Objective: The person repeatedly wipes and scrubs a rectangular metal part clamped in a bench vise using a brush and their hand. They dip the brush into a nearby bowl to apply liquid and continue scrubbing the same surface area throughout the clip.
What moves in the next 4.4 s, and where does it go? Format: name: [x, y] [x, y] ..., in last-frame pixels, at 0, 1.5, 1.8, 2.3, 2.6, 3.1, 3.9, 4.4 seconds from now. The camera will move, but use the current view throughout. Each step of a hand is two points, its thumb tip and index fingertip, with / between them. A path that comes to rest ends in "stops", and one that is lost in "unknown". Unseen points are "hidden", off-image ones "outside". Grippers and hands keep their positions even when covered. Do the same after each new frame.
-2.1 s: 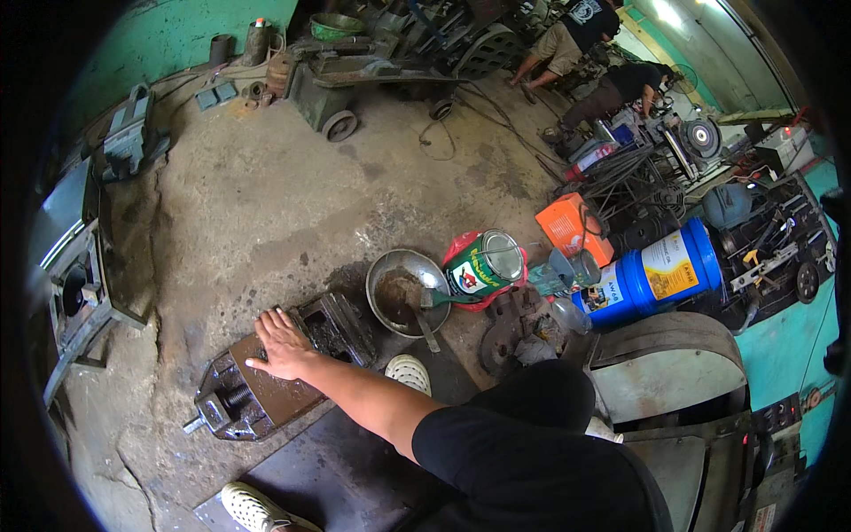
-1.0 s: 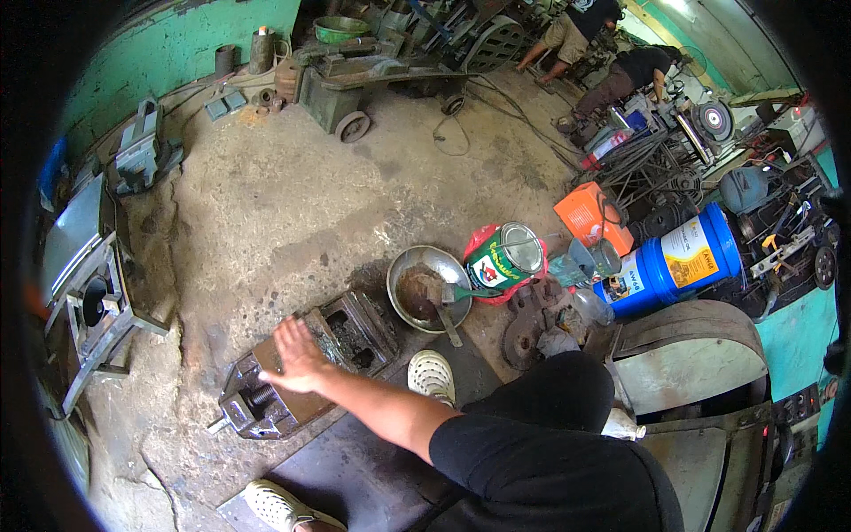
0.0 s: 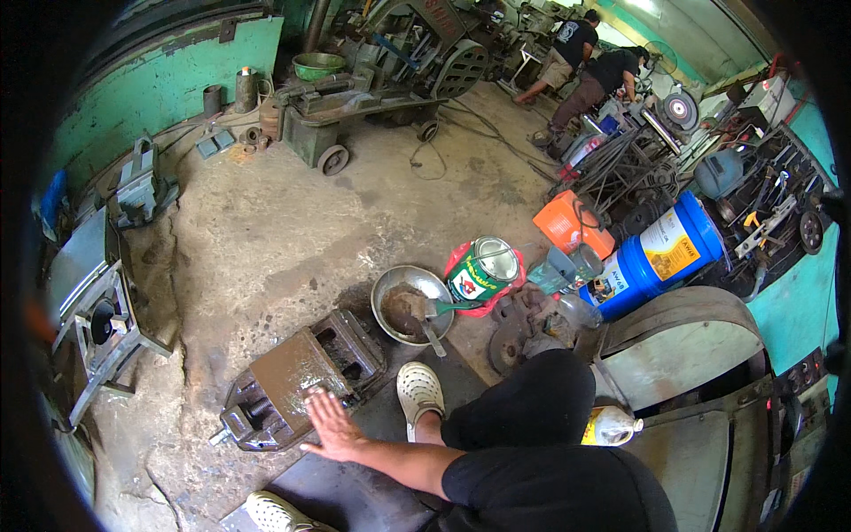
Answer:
small brown sandpaper piece: hidden [284, 402] [277, 382] [308, 352] [294, 380] [317, 333] [339, 330] [362, 341]
right hand: [308, 444]/[311, 396] [293, 440]/[278, 390] [295, 430]/[281, 376] [311, 418]/[294, 365] [308, 423]/[285, 376] [314, 402]/[313, 352] [371, 348]/[341, 333] [363, 362]/[355, 338]

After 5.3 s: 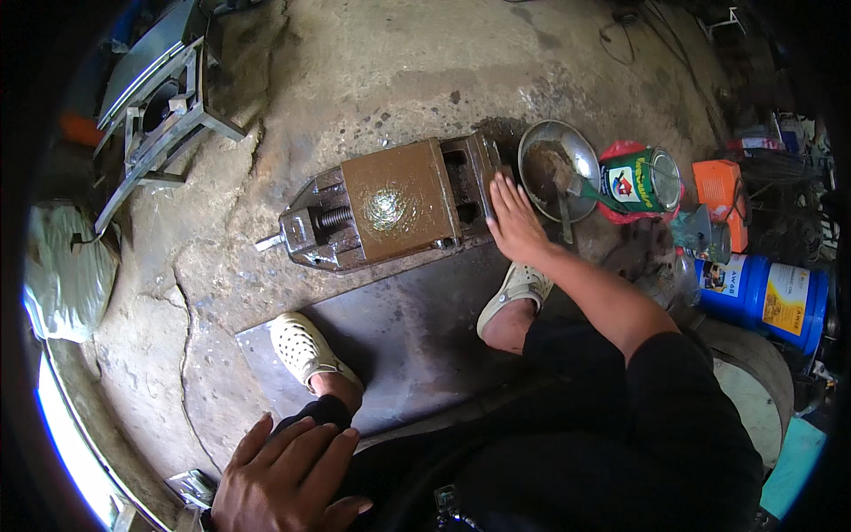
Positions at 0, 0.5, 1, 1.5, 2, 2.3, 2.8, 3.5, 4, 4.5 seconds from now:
small brown sandpaper piece: [501, 178] [478, 142] [473, 133] [482, 140] [491, 179] [478, 142] [502, 183] [505, 153] [503, 140] [506, 158]
left hand: [379, 512]/[341, 433] [373, 504]/[335, 423] [378, 504]/[335, 425] [378, 505]/[333, 424] [382, 500]/[331, 418] [383, 501]/[332, 419] [374, 494]/[312, 413] [371, 495]/[317, 422] [370, 494]/[310, 420] [381, 496]/[320, 419]
right hand: [479, 204]/[489, 166] [456, 199]/[481, 150] [451, 196]/[478, 146] [457, 208]/[483, 153] [461, 232]/[478, 166] [461, 216]/[483, 153] [513, 227]/[497, 190] [512, 190]/[498, 161] [511, 180]/[495, 151] [510, 184]/[494, 159]

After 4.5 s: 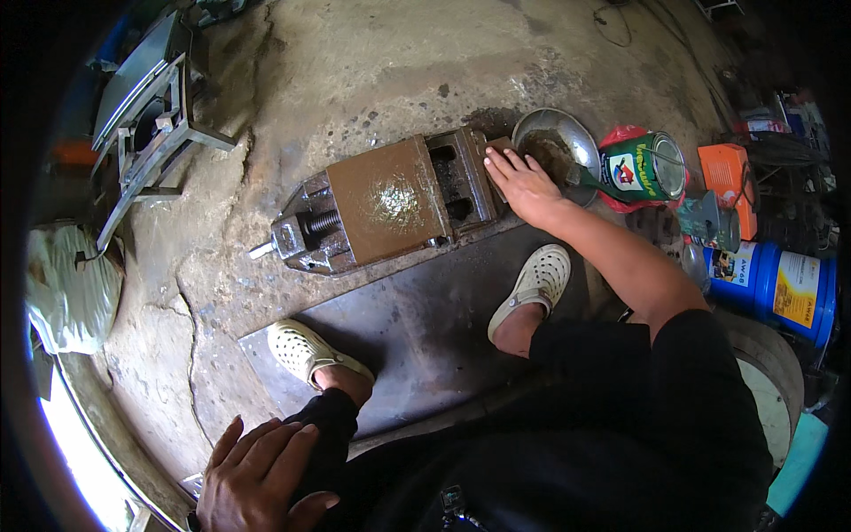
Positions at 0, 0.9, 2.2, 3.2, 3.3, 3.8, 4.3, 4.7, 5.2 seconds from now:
small brown sandpaper piece: [499, 150] [489, 126] [509, 186] [507, 181] [494, 144] [507, 180] stops
left hand: [357, 503]/[302, 427] [360, 508]/[308, 429] [368, 514]/[321, 437] [380, 522]/[344, 445] [384, 523]/[347, 446] [387, 515]/[345, 433] [394, 511]/[342, 428] [386, 512]/[330, 433] [387, 512]/[332, 433]
right hand: [504, 177]/[486, 152] [500, 155]/[480, 131] [517, 216]/[500, 186] [515, 203]/[495, 175] [506, 175]/[487, 147] [517, 208]/[496, 179] [516, 207]/[494, 179] [516, 212]/[495, 184] [512, 204]/[492, 178]

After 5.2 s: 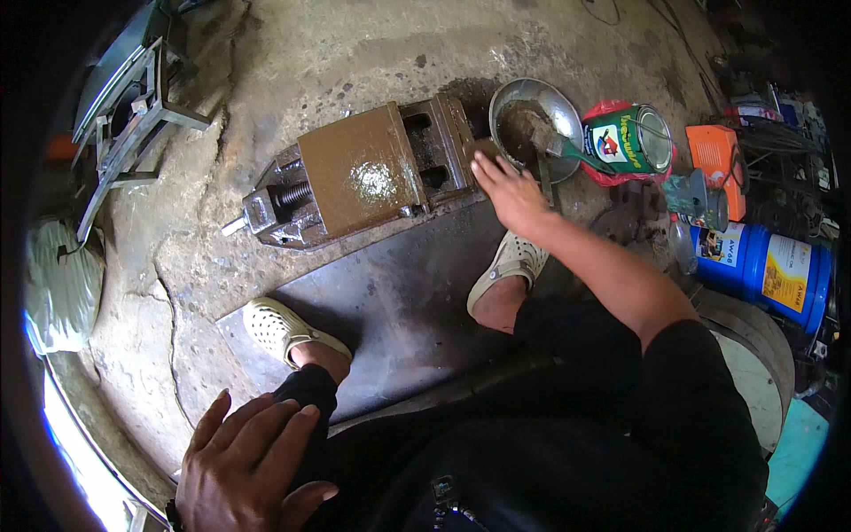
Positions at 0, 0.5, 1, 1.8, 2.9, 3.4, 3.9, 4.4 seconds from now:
small brown sandpaper piece: [484, 153] [484, 154] [486, 159] [464, 108] [467, 154] [462, 148] [474, 152] [478, 168]
left hand: [353, 495]/[294, 409] [351, 496]/[287, 406] [351, 497]/[286, 408] [352, 499]/[291, 410] [345, 500]/[285, 411] [361, 504]/[304, 416] [352, 509]/[304, 422] [365, 517]/[307, 430]
right hand: [491, 172]/[470, 146] [493, 178]/[472, 152] [490, 178]/[471, 152] [485, 158]/[460, 126] [474, 179]/[457, 147] [478, 178]/[455, 149] [480, 196]/[467, 161] [465, 193]/[478, 164]

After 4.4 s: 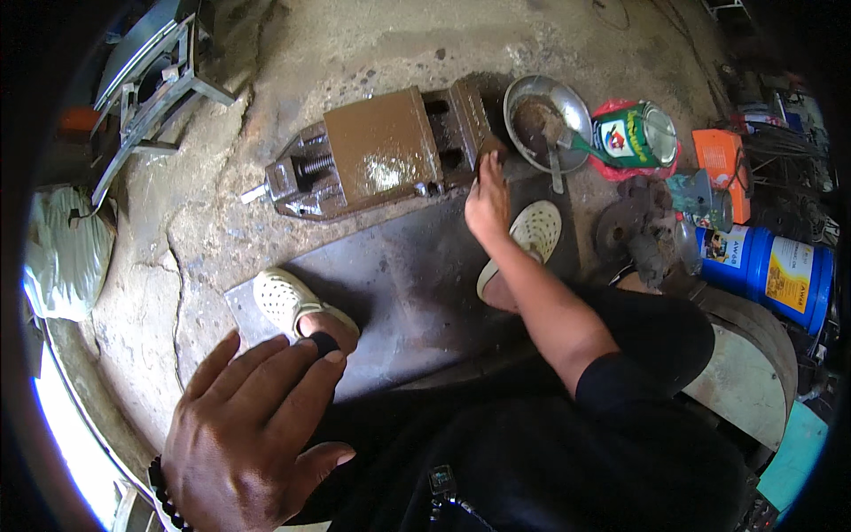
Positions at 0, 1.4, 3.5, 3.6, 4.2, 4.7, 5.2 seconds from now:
green-handled paintbrush: [581, 142] [581, 142] [366, 243] [360, 244] [439, 210] [440, 215] [387, 111]
small brown sandpaper piece: [492, 153] [364, 214] [431, 242] stops
left hand: [369, 465]/[319, 358] [360, 480]/[297, 370] [289, 470]/[239, 390] [290, 466]/[241, 383] [308, 457]/[262, 367] [314, 472]/[259, 370] [306, 451]/[266, 338]
right hand: [479, 176]/[492, 150] [392, 188]/[380, 190] [369, 252]/[376, 257] [374, 252]/[381, 253] [431, 224]/[429, 237] [434, 233]/[438, 231] [403, 110]/[390, 109]

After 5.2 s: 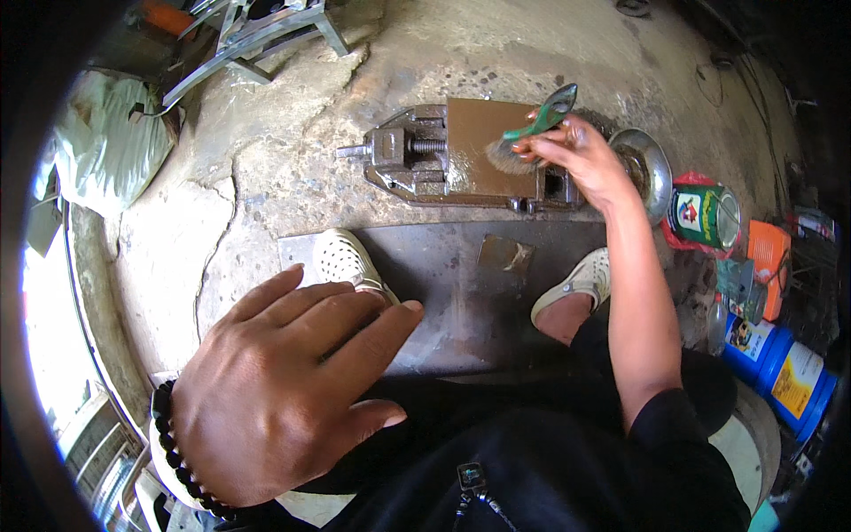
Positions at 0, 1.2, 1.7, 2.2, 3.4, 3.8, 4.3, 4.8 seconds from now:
green-handled paintbrush: [536, 126] [482, 34] [531, 56] [613, 107] [674, 209] [675, 186] [680, 202] [684, 190]
left hand: [413, 440]/[401, 311] [412, 404]/[399, 300] [408, 408]/[388, 300] [415, 400]/[391, 290] [301, 315]/[296, 239] [242, 275]/[233, 239] [273, 246]/[265, 206] [264, 264]/[253, 222]
right hand: [546, 130]/[525, 121] [484, 63]/[492, 63] [516, 52]/[525, 55] [614, 99]/[616, 109] [618, 157]/[617, 176] [623, 138]/[614, 151] [603, 145]/[601, 160] [604, 145]/[608, 150]

